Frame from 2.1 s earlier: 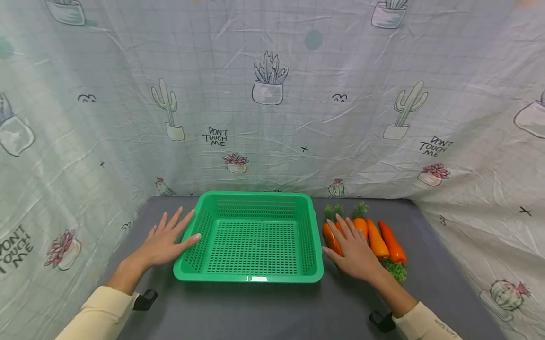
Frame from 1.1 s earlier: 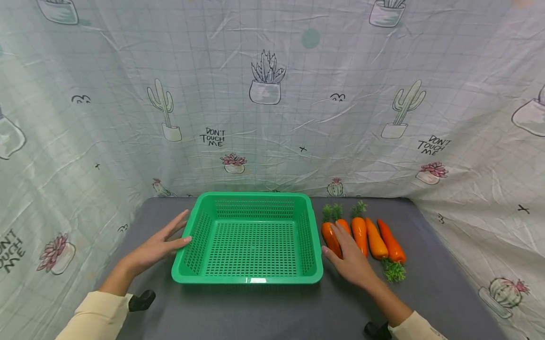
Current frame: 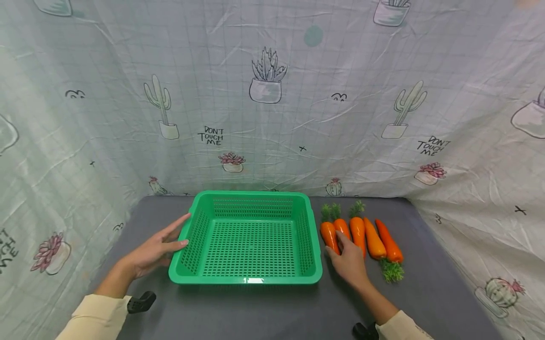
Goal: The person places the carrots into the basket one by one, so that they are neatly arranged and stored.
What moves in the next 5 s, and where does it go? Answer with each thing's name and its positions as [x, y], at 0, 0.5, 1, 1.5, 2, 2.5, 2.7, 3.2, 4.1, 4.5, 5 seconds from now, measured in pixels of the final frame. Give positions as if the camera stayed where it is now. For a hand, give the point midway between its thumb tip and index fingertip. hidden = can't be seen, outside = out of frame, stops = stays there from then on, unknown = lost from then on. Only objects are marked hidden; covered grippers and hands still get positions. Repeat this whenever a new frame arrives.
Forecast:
orange carrot with green top: [330, 241] [330, 241] [330, 241] [330, 240] [329, 238] [331, 236] [331, 235] [333, 232] [334, 227] [333, 225] [331, 222]
right hand: [330, 239] [329, 240] [330, 242] [330, 244] [331, 242] [332, 240] [334, 239] [335, 237] [335, 231] [335, 229] [334, 227]

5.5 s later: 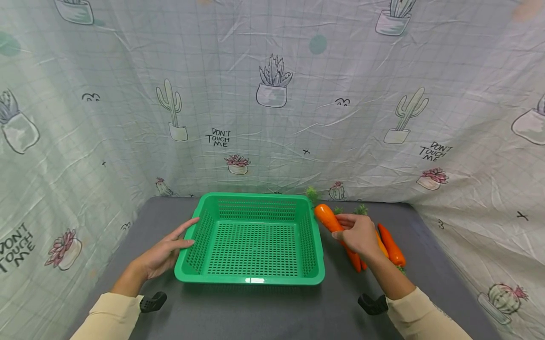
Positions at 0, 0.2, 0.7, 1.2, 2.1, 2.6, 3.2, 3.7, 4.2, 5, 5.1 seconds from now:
orange carrot with green top: [330, 221] [329, 220] [325, 217] [319, 216] [306, 213] [297, 213] [288, 214] [282, 214] [273, 212] [264, 214] [263, 215]
right hand: [334, 226] [333, 225] [329, 221] [323, 220] [308, 218] [301, 218] [291, 219] [285, 217] [277, 217] [266, 218] [265, 219]

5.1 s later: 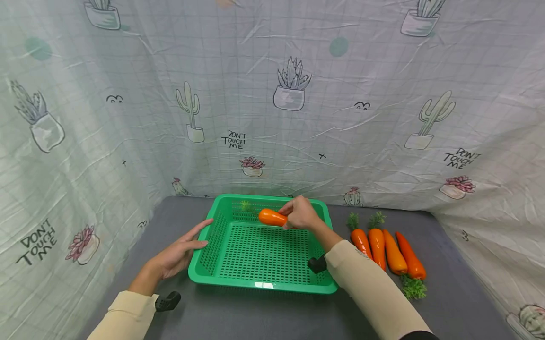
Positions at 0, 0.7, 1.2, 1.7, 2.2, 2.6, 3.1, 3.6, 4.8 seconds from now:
orange carrot with green top: [277, 218] [271, 222] [268, 225] [268, 226] [269, 227] stops
right hand: [279, 222] [272, 225] [270, 229] [270, 229] [272, 228] [274, 221] [276, 218] [281, 214] [299, 215]

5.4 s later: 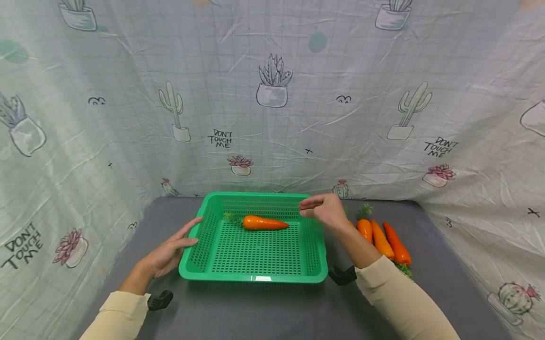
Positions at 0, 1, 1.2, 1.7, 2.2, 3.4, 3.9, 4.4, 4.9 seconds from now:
right hand: [299, 209] [321, 207] [325, 209] [335, 209] [343, 212] [350, 224] [350, 228] [347, 230] [345, 232]

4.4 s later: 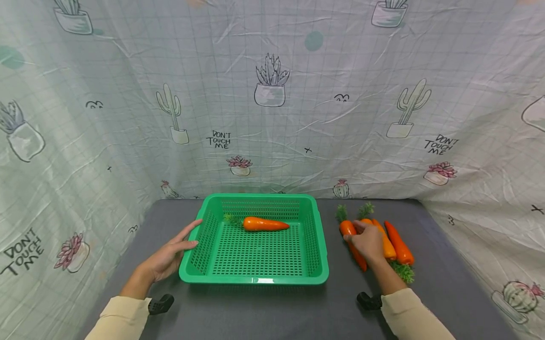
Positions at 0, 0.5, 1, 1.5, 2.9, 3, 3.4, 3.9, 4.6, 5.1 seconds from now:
orange carrot with green top: [353, 241] [351, 239] [353, 236] [353, 234] [346, 229] [346, 229] [341, 227] [336, 227] [328, 225] [322, 226]
right hand: [348, 230] [346, 232] [346, 229] [345, 225] [336, 221] [335, 221] [331, 220] [325, 220] [317, 220] [312, 221]

